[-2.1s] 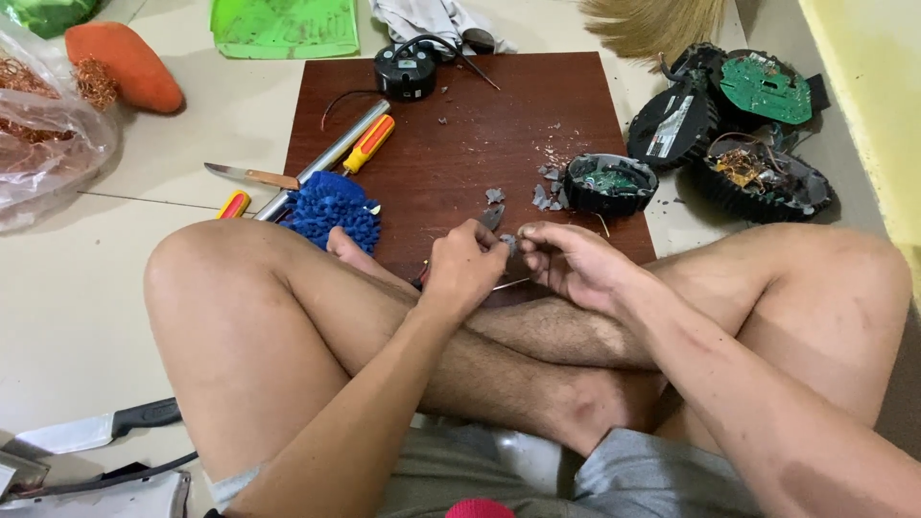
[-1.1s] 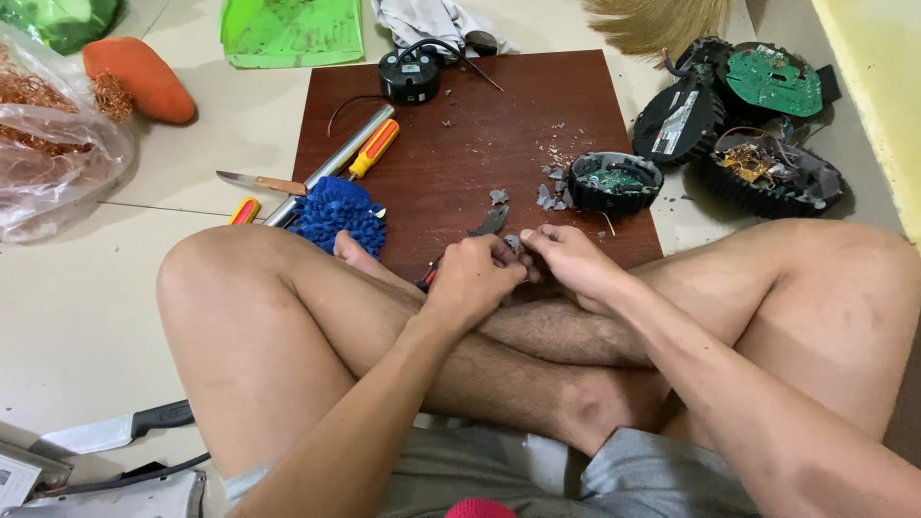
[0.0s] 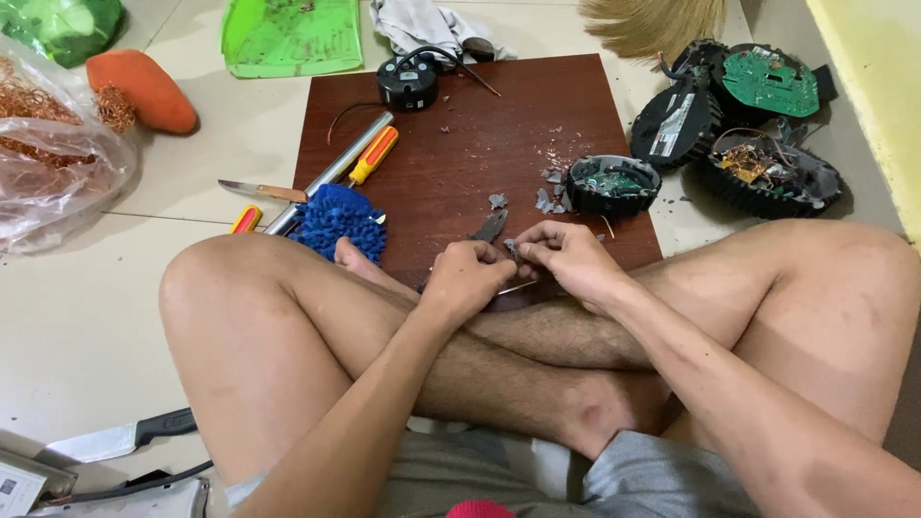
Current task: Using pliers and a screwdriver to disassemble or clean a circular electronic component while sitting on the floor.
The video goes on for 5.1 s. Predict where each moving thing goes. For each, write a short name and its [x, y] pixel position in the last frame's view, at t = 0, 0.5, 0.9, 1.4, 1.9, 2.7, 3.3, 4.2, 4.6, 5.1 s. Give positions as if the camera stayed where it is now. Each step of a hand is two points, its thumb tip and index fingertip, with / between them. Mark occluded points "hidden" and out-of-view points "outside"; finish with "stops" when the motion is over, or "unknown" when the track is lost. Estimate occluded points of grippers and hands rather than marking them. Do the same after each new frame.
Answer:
small gray electronic part: [514, 253] [477, 242] [484, 246] [483, 247] [508, 248] [511, 251] [511, 247] stops
left hand: [513, 272]/[504, 272] [475, 240]/[480, 245] [482, 245]/[485, 246] [482, 249]/[484, 255] [506, 254]/[503, 248] [502, 262]/[502, 254] [501, 248]/[507, 247] [507, 254]/[505, 253] [512, 263]/[514, 260] [508, 248]/[510, 242]
right hand: [526, 249]/[517, 244] [586, 209]/[584, 209] [535, 275]/[548, 263] [568, 208]/[573, 227] [542, 231]/[535, 196] [523, 259]/[525, 261] [520, 252]/[521, 255] [529, 251]/[526, 271] [527, 250]/[524, 259] [529, 251]/[536, 268]

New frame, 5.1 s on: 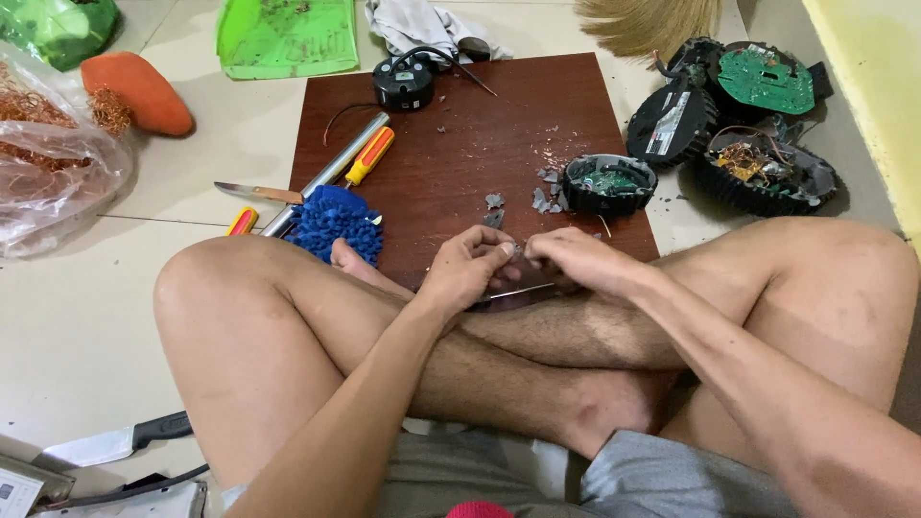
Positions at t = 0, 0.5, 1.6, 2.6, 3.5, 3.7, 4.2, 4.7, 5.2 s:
round black housing with green circuit board: [607, 184] [607, 184] [607, 184] [607, 184] [607, 184] [607, 184] [590, 174] [587, 206] [569, 220]
long screwdriver with blue handle: [518, 292] [518, 292] [518, 292] [518, 292] [518, 292] [518, 292] [516, 270] [493, 260] [498, 277]
pliers with red and black handles: [491, 222] [491, 222] [491, 222] [491, 222] [491, 222] [483, 237] [464, 226] [450, 232] [450, 232]
left hand: [508, 250]/[510, 244] [503, 245]/[506, 238] [496, 250]/[499, 243] [506, 254]/[514, 272] [493, 261]/[492, 264] [489, 258]/[462, 251] [480, 248]/[454, 241] [485, 276]/[480, 273] [499, 283]/[512, 280]
right hand: [530, 252]/[536, 269] [522, 251]/[528, 242] [567, 206]/[594, 225] [515, 272]/[508, 257] [773, 133]/[767, 138] [660, 154]/[696, 160] [600, 198]/[623, 186] [620, 215]/[629, 173] [590, 208]/[597, 185]

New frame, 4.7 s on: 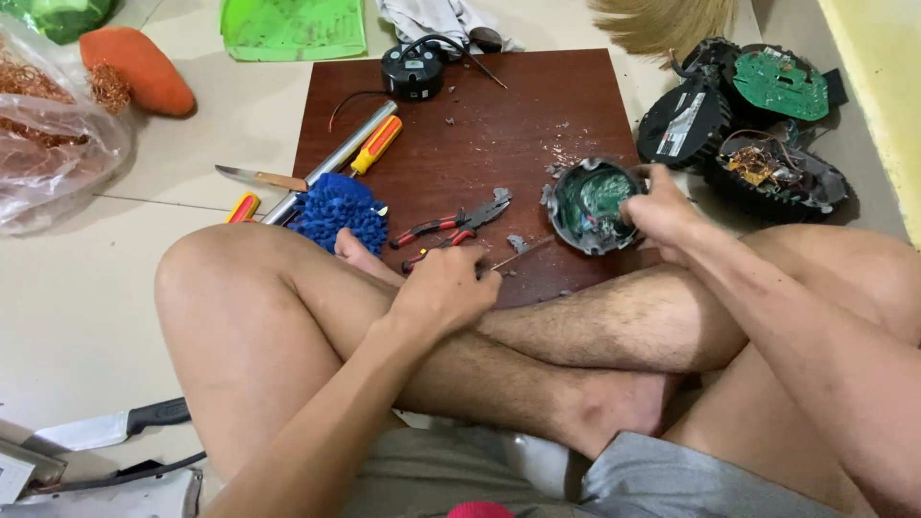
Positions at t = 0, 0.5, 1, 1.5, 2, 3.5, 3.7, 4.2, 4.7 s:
round black housing with green circuit board: [596, 206] [578, 220] [578, 222] [594, 215] [578, 231] [582, 213] [578, 215] [561, 227] [569, 230]
long screwdriver with blue handle: [504, 262] [516, 279] [553, 278] [568, 272] hidden [547, 271] [541, 271] [516, 276] [540, 289]
left hand: [489, 274]/[484, 271] [503, 282]/[517, 278] [535, 314]/[537, 314] [551, 317]/[553, 323] [538, 286]/[535, 285] [549, 301]/[552, 283] [546, 294]/[544, 280] [495, 286]/[516, 287] [526, 303]/[537, 299]
right hand: [627, 215]/[638, 173] [597, 207]/[606, 184] [602, 192]/[608, 181] [626, 189]/[635, 182] [599, 205]/[609, 191] [616, 200]/[633, 196] [602, 205]/[624, 201] [583, 202]/[585, 192] [580, 203]/[582, 198]

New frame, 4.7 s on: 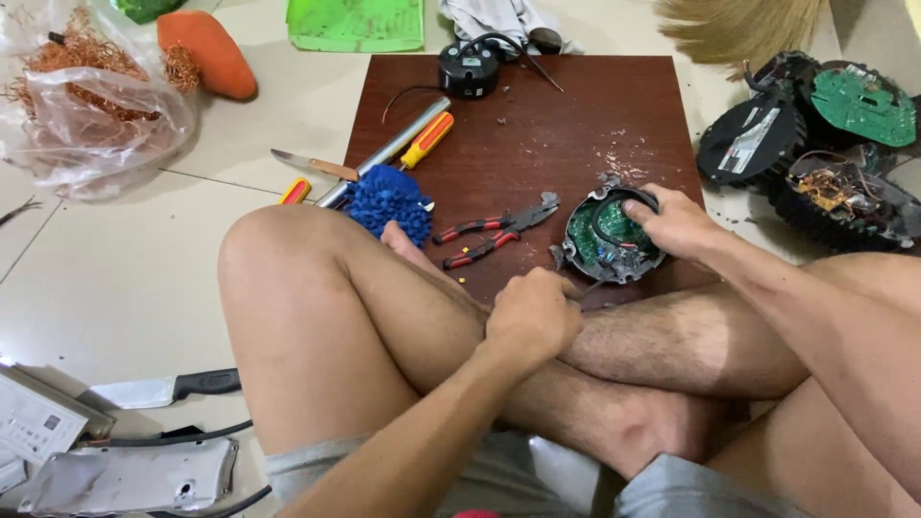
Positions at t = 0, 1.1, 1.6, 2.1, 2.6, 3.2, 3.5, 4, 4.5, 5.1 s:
long screwdriver with blue handle: [583, 294] [603, 290] [590, 289] [565, 284] [570, 290] [607, 281] [609, 285] [611, 288] [617, 292] [596, 287]
left hand: [564, 307]/[575, 304] [593, 325]/[596, 305] [573, 307]/[581, 301] [555, 294]/[563, 283] [558, 309]/[561, 293] [600, 328]/[598, 324] [608, 330]/[596, 312] [597, 334]/[589, 308] [603, 357]/[597, 326] [567, 304]/[567, 307]
right hand: [624, 208]/[625, 203] [642, 207]/[649, 209] [641, 208]/[651, 204] [628, 209]/[633, 202] [630, 207]/[633, 204] [632, 204]/[651, 195] [636, 200]/[663, 194] [652, 201]/[661, 209] [652, 208]/[666, 218] [625, 191]/[648, 194]

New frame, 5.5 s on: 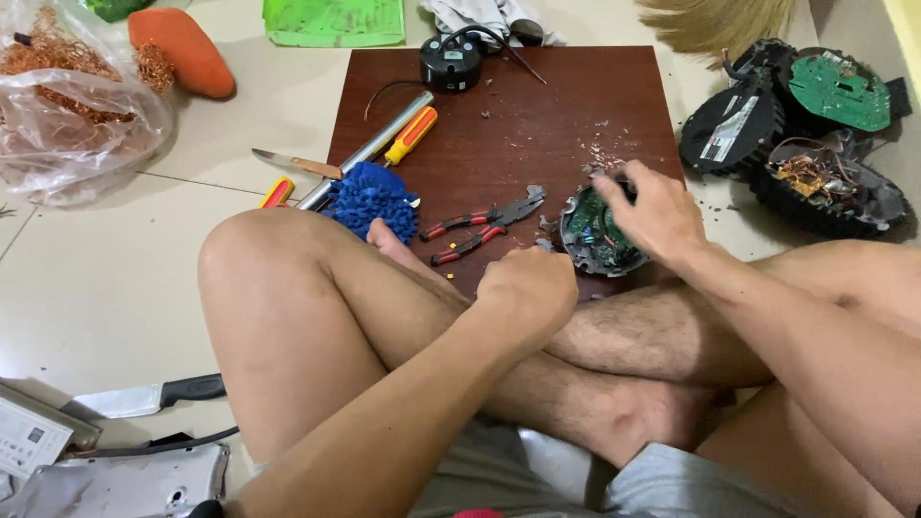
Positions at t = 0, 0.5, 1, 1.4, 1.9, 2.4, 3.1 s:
round black housing with green circuit board: [604, 230] [613, 235] [616, 238] [612, 246] [615, 244] [629, 243] [628, 240]
long screwdriver with blue handle: [570, 278] [553, 274] [558, 262] [550, 278] [565, 282] [556, 278] [554, 272]
left hand: [544, 287]/[546, 292] [532, 284]/[548, 287] [538, 285]/[549, 273] [524, 291]/[514, 285] [524, 304]/[523, 309] [540, 281]/[552, 277] [532, 285]/[540, 290]
right hand: [604, 182]/[616, 183] [612, 181]/[627, 196] [621, 187]/[640, 200] [601, 194]/[617, 198] [598, 195]/[623, 205] [612, 194]/[636, 208] [611, 190]/[645, 210]

